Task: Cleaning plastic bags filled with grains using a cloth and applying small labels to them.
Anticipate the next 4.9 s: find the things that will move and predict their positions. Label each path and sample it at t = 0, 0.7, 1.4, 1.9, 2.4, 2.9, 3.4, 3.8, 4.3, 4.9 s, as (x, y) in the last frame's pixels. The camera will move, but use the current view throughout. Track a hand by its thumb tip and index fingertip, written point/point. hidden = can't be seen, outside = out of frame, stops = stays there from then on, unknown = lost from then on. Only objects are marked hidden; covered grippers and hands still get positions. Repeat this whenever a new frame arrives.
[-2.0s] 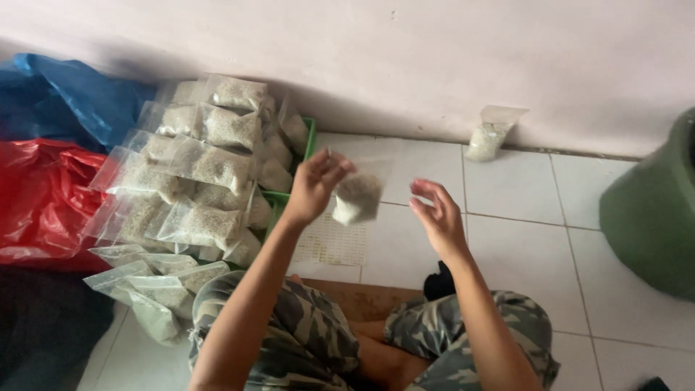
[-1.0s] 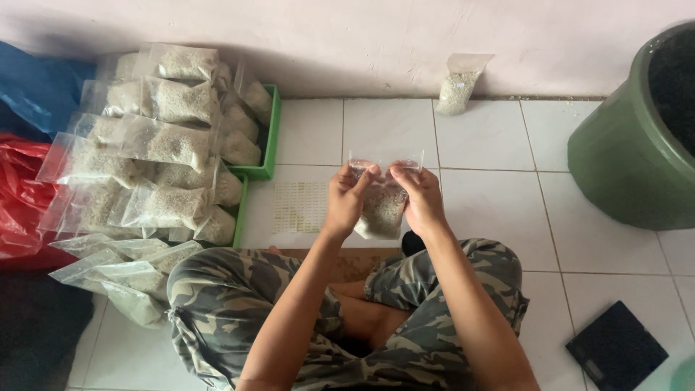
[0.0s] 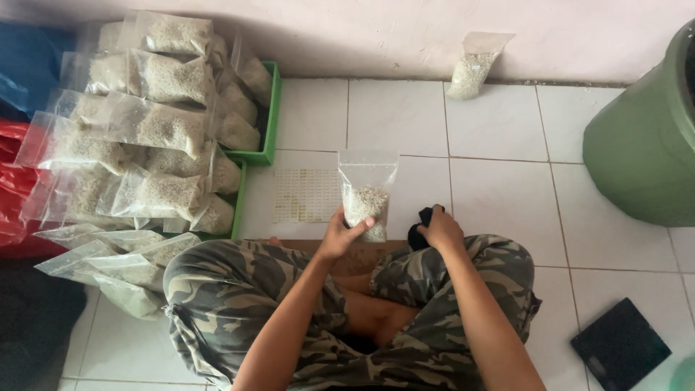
clear zip bag of grains: (367, 201) (368, 225) (368, 193) (356, 191) (397, 206) (368, 236) (385, 251) (386, 253) (395, 239) (380, 214)
black cloth: (421, 229) (380, 198) (372, 222) (400, 223) (410, 250) (387, 221) (406, 213) (395, 208) (434, 207) (408, 239)
left hand: (381, 221)/(368, 206) (354, 202)/(364, 199) (359, 202)/(361, 193) (360, 204)/(354, 185) (395, 222)/(359, 182) (355, 203)/(387, 213) (387, 219)/(404, 210) (374, 207)/(403, 204) (386, 217)/(400, 186) (351, 191)/(373, 156)
right hand: (419, 226)/(435, 211) (365, 195)/(367, 171) (368, 238)/(351, 228) (398, 227)/(398, 207) (432, 214)/(407, 211) (359, 232)/(379, 194) (401, 195)/(406, 177) (380, 207)/(397, 172) (440, 200)/(433, 187) (400, 240)/(411, 212)

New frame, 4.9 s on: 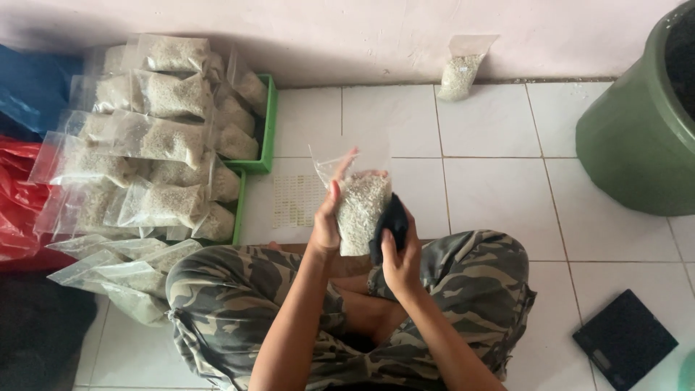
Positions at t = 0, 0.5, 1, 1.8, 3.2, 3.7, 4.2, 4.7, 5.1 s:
clear zip bag of grains: (362, 203) (376, 177) (372, 174) (365, 176) (373, 194) (363, 217) (331, 203) (339, 209) (348, 217)
black cloth: (391, 227) (414, 205) (399, 220) (384, 242) (403, 220) (395, 205) (371, 211) (367, 217) (367, 217)
left hand: (331, 182)/(354, 149) (395, 174)/(373, 152) (375, 170)/(351, 151) (370, 185)/(343, 153) (385, 198)/(368, 179) (386, 231)/(354, 188) (345, 208)/(319, 187) (354, 212)/(330, 188) (360, 217)/(347, 201)
right hand: (383, 229)/(394, 201) (405, 190)/(405, 202) (427, 189)/(394, 188) (388, 220)/(384, 224) (388, 214)/(398, 193) (401, 180)/(402, 167) (373, 208)/(376, 194) (349, 184)/(364, 165) (382, 167)/(379, 170)

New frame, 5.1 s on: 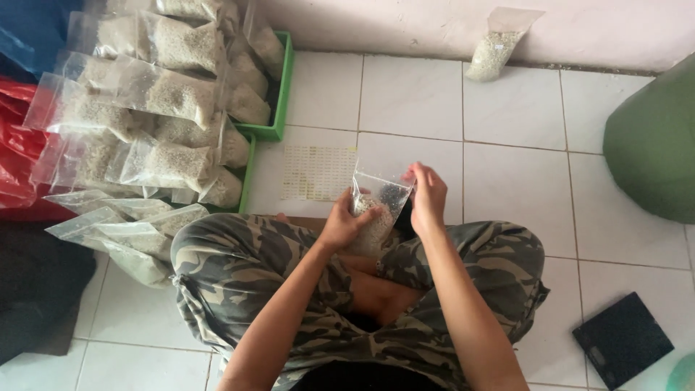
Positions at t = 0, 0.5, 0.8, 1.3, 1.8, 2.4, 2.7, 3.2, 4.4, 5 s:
clear zip bag of grains: (375, 212) (374, 209) (369, 207) (369, 213) (358, 236) (383, 241) (382, 230) (381, 239) (370, 224) (397, 195)
black cloth: (404, 218) (404, 218) (403, 208) (409, 178) (355, 187) (407, 174) (434, 177) (381, 188) (432, 216) (432, 216)
left hand: (389, 214)/(374, 195) (386, 206)/(369, 191) (371, 190)/(361, 190) (360, 184)/(362, 188) (321, 167)/(361, 166) (399, 208)/(404, 204) (376, 199)/(391, 204) (360, 193)/(389, 195) (337, 182)/(357, 190) (407, 228)/(396, 207)
right hand: (415, 163)/(411, 165) (392, 171)/(396, 169) (393, 211)/(412, 191) (420, 164)/(417, 156) (350, 212)/(350, 182) (400, 178)/(408, 172) (434, 174)/(441, 166) (379, 194)/(383, 176) (387, 193)/(386, 192) (422, 152)/(422, 154)

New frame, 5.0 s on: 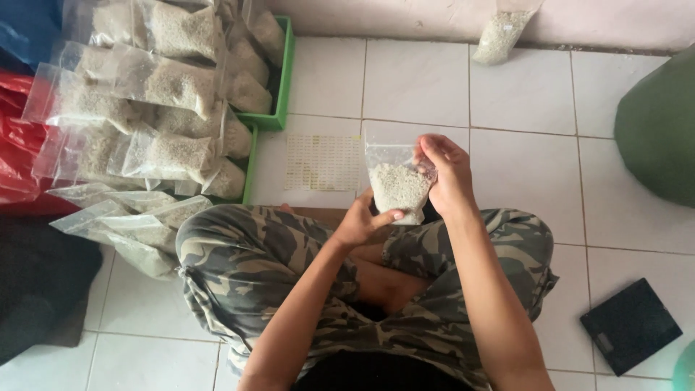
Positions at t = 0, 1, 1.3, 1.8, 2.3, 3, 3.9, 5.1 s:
clear zip bag of grains: (397, 182) (402, 167) (407, 167) (418, 168) (404, 170) (391, 164) (391, 151) (382, 132)
black cloth: (430, 209) (430, 209) (430, 209) (430, 209) (430, 209) (443, 197) (453, 190) (453, 190)
left hand: (407, 217)/(396, 195) (413, 222)/(375, 175) (409, 217)/(377, 183) (382, 215)/(381, 180) (407, 199)/(396, 169) (390, 193)/(376, 174) (378, 157)/(370, 153) (340, 167)/(335, 160)
right hand: (423, 138)/(422, 140) (440, 122)/(435, 126) (441, 124)/(436, 131) (450, 120)/(445, 128) (438, 122)/(432, 125) (456, 202)/(455, 198) (404, 154)/(411, 146) (367, 136)/(366, 136)

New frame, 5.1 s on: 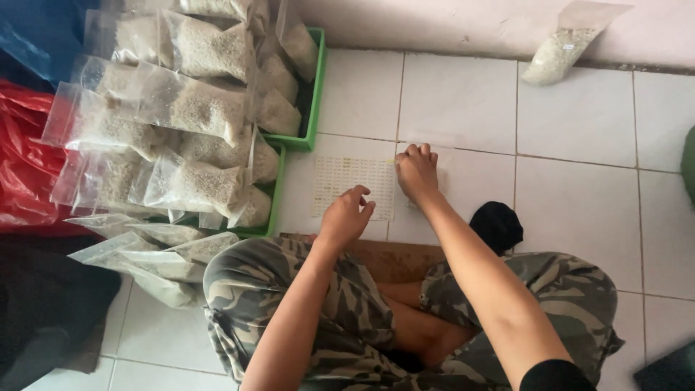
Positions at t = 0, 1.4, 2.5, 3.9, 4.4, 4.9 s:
sheet of small labels: (353, 185) (380, 217) (375, 214) (375, 197) stops
left hand: (372, 206)/(366, 196) (376, 203)/(380, 185) (377, 207)/(383, 185) (384, 202)/(383, 202) stops
right hand: (400, 166)/(399, 165) (399, 200)/(400, 189) (391, 202)/(394, 185) (390, 200)/(400, 193) stops

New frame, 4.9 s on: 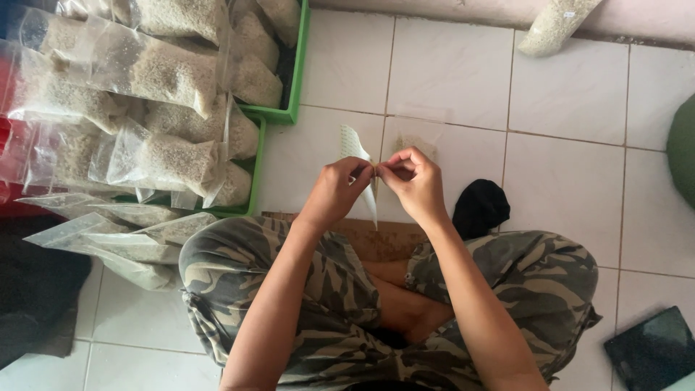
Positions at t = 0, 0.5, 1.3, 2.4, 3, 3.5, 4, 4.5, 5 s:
sheet of small labels: (363, 171) (362, 167) (361, 167) (366, 169) (314, 172) (328, 175) (318, 174) stops
small white label: hidden hidden hidden (335, 167) (260, 126) (324, 158) (379, 171) (380, 171) (389, 179)
left hand: (373, 172)/(371, 171) (375, 178)/(369, 176) (374, 174)/(369, 174) (349, 162)/(347, 164) (257, 134)/(263, 133) (334, 149)/(333, 152) (373, 172)/(372, 172) (376, 179)/(384, 173) (379, 190)/(390, 182)
right hand: (376, 170)/(389, 165) (376, 170)/(388, 169) (377, 172)/(391, 171) (392, 159)/(395, 156) (347, 127)/(353, 121) (358, 155)/(362, 142) (374, 173)/(377, 166) (381, 173)/(385, 167) (391, 182)/(393, 179)

